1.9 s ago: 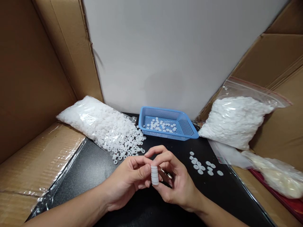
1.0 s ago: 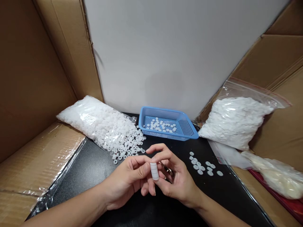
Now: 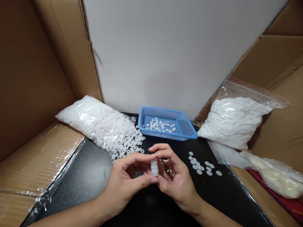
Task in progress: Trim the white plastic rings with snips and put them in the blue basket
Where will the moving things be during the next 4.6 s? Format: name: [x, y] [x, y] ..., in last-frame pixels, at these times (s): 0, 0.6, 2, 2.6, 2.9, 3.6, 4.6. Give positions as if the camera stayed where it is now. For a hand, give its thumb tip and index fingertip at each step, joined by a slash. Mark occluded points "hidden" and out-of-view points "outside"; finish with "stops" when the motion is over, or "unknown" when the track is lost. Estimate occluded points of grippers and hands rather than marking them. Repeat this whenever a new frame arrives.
metal thread snips: [167, 168] [165, 172] [165, 165] [167, 168] [167, 169] [169, 163] [165, 173]
left hand: [160, 178]/[157, 160] [161, 182]/[157, 160] [161, 175]/[155, 158] [163, 178]/[157, 161] [163, 180]/[158, 162] [162, 183]/[161, 166] [162, 184]/[162, 164]
right hand: [150, 175]/[152, 162] [151, 174]/[155, 160] [170, 170]/[157, 161] [173, 171]/[158, 165] [174, 172]/[158, 165] [180, 164]/[166, 157] [175, 173]/[163, 168]

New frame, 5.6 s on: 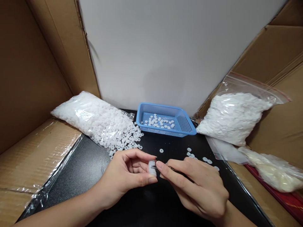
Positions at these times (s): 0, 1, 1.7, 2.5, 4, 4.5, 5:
metal thread snips: [162, 169] [162, 169] [164, 167] [160, 172] [167, 176] [193, 171] [171, 175]
left hand: [160, 180]/[156, 160] [160, 182]/[156, 161] [154, 174]/[158, 160] [155, 173]/[160, 162] [154, 174]/[159, 158] [155, 177]/[154, 149] [152, 174]/[153, 139]
right hand: [172, 170]/[157, 164] [174, 172]/[157, 166] [169, 167]/[158, 164] [166, 173]/[156, 171] [170, 177]/[159, 169] [172, 161]/[172, 172] [149, 174]/[153, 161]

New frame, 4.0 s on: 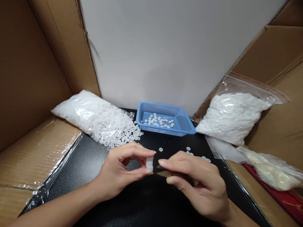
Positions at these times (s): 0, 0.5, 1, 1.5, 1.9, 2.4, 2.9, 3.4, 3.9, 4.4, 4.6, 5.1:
metal thread snips: [166, 173] [191, 169] [169, 173] [171, 163] [169, 157] [165, 156] [166, 161] [162, 161] [162, 163] stops
left hand: [153, 172]/[157, 155] [154, 174]/[153, 147] [150, 172]/[152, 137] [153, 172]/[151, 149] [154, 171]/[157, 161] [156, 174]/[157, 160] [154, 172]/[151, 153] [155, 175]/[153, 154] [155, 178]/[155, 156] [156, 180]/[155, 158] stops
right hand: [169, 174]/[158, 166] [170, 159]/[171, 170] [148, 172]/[152, 159] [151, 163]/[155, 162] [153, 159]/[154, 162] [153, 159]/[151, 166] [170, 165]/[159, 157] [164, 165]/[154, 157] [162, 166]/[153, 160] [163, 167]/[156, 161] [164, 167]/[156, 163] [164, 166]/[158, 161]

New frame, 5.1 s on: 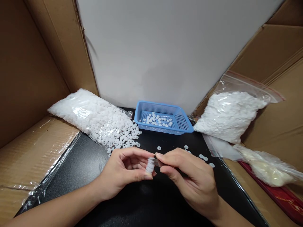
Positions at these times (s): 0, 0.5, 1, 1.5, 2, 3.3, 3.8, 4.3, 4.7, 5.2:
metal thread snips: [160, 163] [160, 162] [160, 162] [165, 158] [163, 158] [159, 158] [159, 159] [158, 157] [159, 156] [156, 157]
left hand: [155, 180]/[155, 157] [155, 181]/[155, 158] [155, 181]/[155, 158] [154, 179]/[153, 157] [151, 175]/[155, 167] [154, 174]/[154, 160] [153, 172]/[153, 161] [151, 169]/[153, 162] [153, 171]/[150, 159] [151, 170]/[153, 163]
right hand: [162, 165]/[155, 159] [161, 164]/[155, 160] [162, 164]/[155, 159] [167, 158]/[159, 153] [151, 161]/[151, 167] [150, 160]/[145, 171] [152, 160]/[144, 172] [149, 174]/[151, 176] [148, 163]/[151, 172] [147, 169]/[153, 167]

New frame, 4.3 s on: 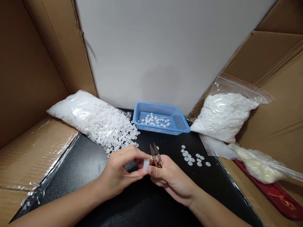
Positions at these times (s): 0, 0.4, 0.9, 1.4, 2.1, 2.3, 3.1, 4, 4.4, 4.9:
metal thread snips: [156, 156] [157, 154] [154, 156] [155, 153] [165, 152] [162, 155] [156, 154] [170, 118] [146, 141] [145, 153]
left hand: [149, 167]/[151, 161] [151, 169]/[148, 158] [149, 168]/[151, 162] [151, 170]/[150, 162] [152, 170]/[149, 155] [152, 169]/[149, 158] [150, 168]/[152, 155] [122, 130]/[126, 127] [111, 124]/[116, 123] [125, 150]/[129, 151]
right hand: [147, 172]/[149, 174] [146, 161]/[149, 170] [145, 167]/[151, 166] [145, 162]/[148, 167] [153, 150]/[152, 155] [152, 156]/[150, 158] [149, 155]/[144, 164] [160, 119]/[159, 122] [139, 140]/[137, 139] [137, 153]/[137, 153]

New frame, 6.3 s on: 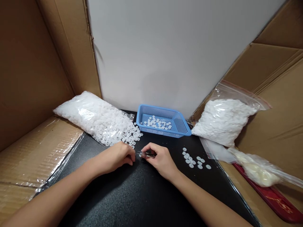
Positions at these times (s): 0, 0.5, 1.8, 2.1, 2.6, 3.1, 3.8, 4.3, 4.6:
metal thread snips: [149, 154] [151, 150] [153, 152] [153, 157] [150, 163] [151, 168] [157, 166] [162, 163] [161, 163]
stack of white plastic rings: [143, 154] [145, 150] [145, 151] [143, 156] [143, 154] [144, 157] [146, 160] [149, 161] [149, 163]
left hand: [130, 161]/[134, 166] [132, 156]/[135, 159] [140, 168]/[142, 159] [143, 164]/[144, 141] [148, 157]/[145, 143] [148, 150]/[149, 144] [148, 153]/[149, 144] [151, 160]/[153, 139] [153, 162]/[154, 141]
right hand: [143, 154]/[143, 155] [145, 152]/[145, 152] [145, 153]/[146, 151] [142, 157]/[144, 154] [140, 160]/[142, 149] [142, 162]/[143, 152] [141, 169]/[144, 154] [148, 173]/[147, 155] [147, 177]/[147, 156]

